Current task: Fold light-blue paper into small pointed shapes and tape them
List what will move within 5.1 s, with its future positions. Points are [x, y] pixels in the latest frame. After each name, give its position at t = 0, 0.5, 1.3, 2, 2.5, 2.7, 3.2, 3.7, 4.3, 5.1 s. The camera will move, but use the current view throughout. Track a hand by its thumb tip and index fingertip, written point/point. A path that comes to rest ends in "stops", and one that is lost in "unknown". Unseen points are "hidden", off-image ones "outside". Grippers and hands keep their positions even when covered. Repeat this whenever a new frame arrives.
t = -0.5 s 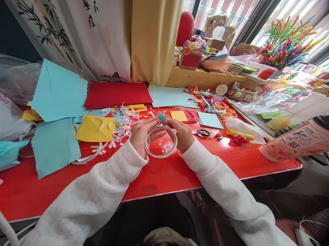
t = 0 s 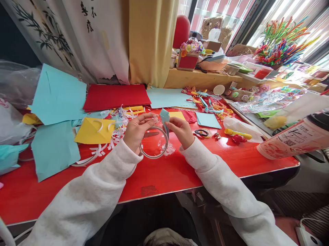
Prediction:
white tape roll: [154, 142] [160, 145] [151, 135] [164, 144] [164, 144] [163, 144] [163, 145] [162, 144] [159, 151] [155, 158]
left hand: [158, 120]/[157, 116] [159, 122]/[154, 113] [156, 119]/[154, 114] [168, 120]/[156, 97] [165, 118]/[153, 100] [165, 117]/[152, 101] [165, 118]/[154, 103] [164, 118]/[163, 115] [164, 118]/[164, 121] [163, 116]/[164, 118]
right hand: [166, 122]/[164, 124] [164, 125]/[160, 123] [167, 121]/[164, 120] [168, 122]/[164, 116] [166, 123]/[162, 118] [166, 124]/[162, 119] [166, 125]/[162, 121] [165, 127]/[161, 123] [166, 128]/[159, 122] [168, 122]/[162, 120]

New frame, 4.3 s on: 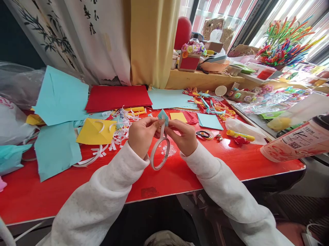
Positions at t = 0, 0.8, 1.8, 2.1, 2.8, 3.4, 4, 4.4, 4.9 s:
folded light-blue pointed paper: [163, 118] [164, 116] [166, 115] [165, 115] [170, 115] [155, 119] [144, 115] stops
white tape roll: [160, 153] [156, 160] [159, 156] [160, 157] [161, 148] [156, 150] [162, 147] [165, 139] [167, 137]
left hand: [165, 120]/[165, 122] [163, 117]/[165, 119] [165, 120]/[166, 115] [165, 120]/[166, 116] [162, 121]/[165, 125] [155, 116]/[155, 119] [142, 110]/[142, 115] [142, 110]/[140, 112] [143, 109]/[141, 111]
right hand: [166, 129]/[160, 123] [169, 124]/[162, 121] [169, 125]/[163, 118] [169, 125]/[163, 119] [173, 120]/[169, 118] [158, 137]/[157, 131] [158, 132]/[159, 142] [162, 128]/[167, 138] [163, 129]/[166, 138]

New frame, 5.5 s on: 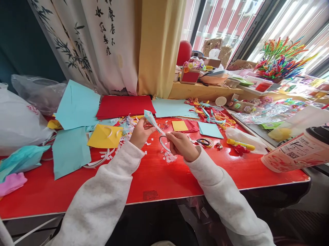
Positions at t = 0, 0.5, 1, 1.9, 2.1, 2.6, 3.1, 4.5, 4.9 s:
folded light-blue pointed paper: [150, 118] [151, 121] [150, 120] [147, 124] [147, 124] [148, 123] [148, 123] [150, 134] [164, 150]
white tape roll: [169, 143] [168, 141] [169, 140] [169, 152] [170, 152] [168, 151] [166, 151] [180, 120] [185, 128]
left hand: [157, 127]/[154, 120] [157, 128]/[155, 124] [157, 126]/[155, 121] [151, 122]/[151, 124] [151, 122]/[151, 124] [156, 125]/[152, 124] [161, 128]/[156, 127] [144, 115]/[164, 125] [175, 143]/[172, 142]
right hand: [167, 133]/[169, 142] [169, 130]/[171, 140] [167, 134]/[169, 142] [164, 137]/[167, 145] [164, 137]/[167, 146] [164, 137]/[167, 145] [164, 137]/[165, 145] [175, 129]/[174, 128] [173, 132]/[170, 131]

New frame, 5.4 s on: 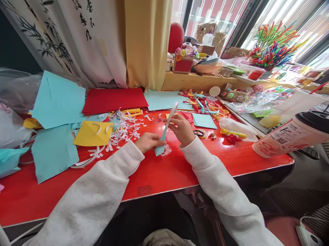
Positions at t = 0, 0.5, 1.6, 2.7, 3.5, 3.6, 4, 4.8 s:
folded light-blue pointed paper: [161, 143] [165, 140] [157, 143] [165, 148] [167, 150] [167, 150] [168, 150] [168, 145]
white tape roll: [172, 113] [179, 109] [161, 130] [161, 130] hidden hidden hidden hidden
black-handled scissors: [198, 133] [198, 133] [198, 133] [187, 140] [174, 145] stops
left hand: [170, 143]/[166, 144] [171, 143]/[169, 144] [163, 130]/[163, 125] [169, 136]/[167, 123] [169, 136]/[167, 121] [169, 136]/[167, 121] [169, 137]/[166, 121] [168, 137]/[160, 114]
right hand: [168, 123]/[163, 122] [172, 118]/[167, 114] [190, 132]/[186, 125] [189, 151]/[182, 138] [177, 153]/[170, 153] [177, 153]/[170, 152] [175, 151]/[168, 149] [176, 150]/[169, 146]

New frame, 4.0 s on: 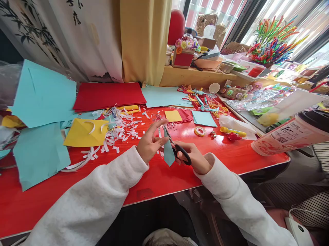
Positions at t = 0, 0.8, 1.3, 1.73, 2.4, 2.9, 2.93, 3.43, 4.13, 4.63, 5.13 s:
folded light-blue pointed paper: [169, 151] [170, 147] [169, 147] [170, 147] [171, 147] [172, 149] [172, 149] [168, 143] [174, 155] stops
left hand: [170, 138]/[167, 120] [169, 137]/[160, 112] [169, 138]/[158, 112] [169, 138]/[163, 116] [167, 136]/[165, 116] [168, 137]/[166, 117] [168, 137]/[166, 117] [165, 134]/[161, 113] [171, 143]/[173, 123] stops
right hand: [177, 153]/[168, 150] [179, 152]/[170, 147] [176, 155]/[168, 146] [176, 155]/[169, 146] [179, 155]/[174, 155] [177, 154]/[171, 152] [178, 154]/[170, 151] [185, 153]/[168, 143] [181, 157]/[171, 150] [177, 156]/[170, 149] [178, 154]/[171, 149]

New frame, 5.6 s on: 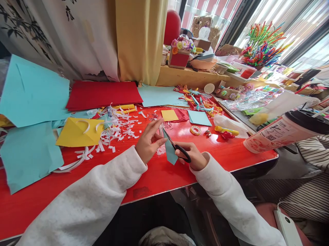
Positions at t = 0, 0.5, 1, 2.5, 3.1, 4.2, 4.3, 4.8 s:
folded light-blue pointed paper: [171, 150] [164, 153] [158, 157] [153, 151] [151, 136] [144, 131] [143, 131] [145, 120]
black-handled scissors: [176, 146] [179, 147] [177, 146] [182, 144] hidden hidden hidden hidden
left hand: [167, 139]/[166, 119] [166, 141]/[169, 121] [161, 146]/[168, 125] [153, 137]/[158, 117] [148, 125]/[146, 111] [136, 114]/[135, 120] [135, 113]/[133, 121] [141, 125]/[141, 116]
right hand: [174, 152]/[166, 144] [178, 152]/[174, 149] [177, 155]/[171, 142] [160, 115]/[159, 114] [157, 137]/[150, 121] [149, 139]/[148, 141] [150, 142]/[148, 143] [152, 132]/[149, 136]

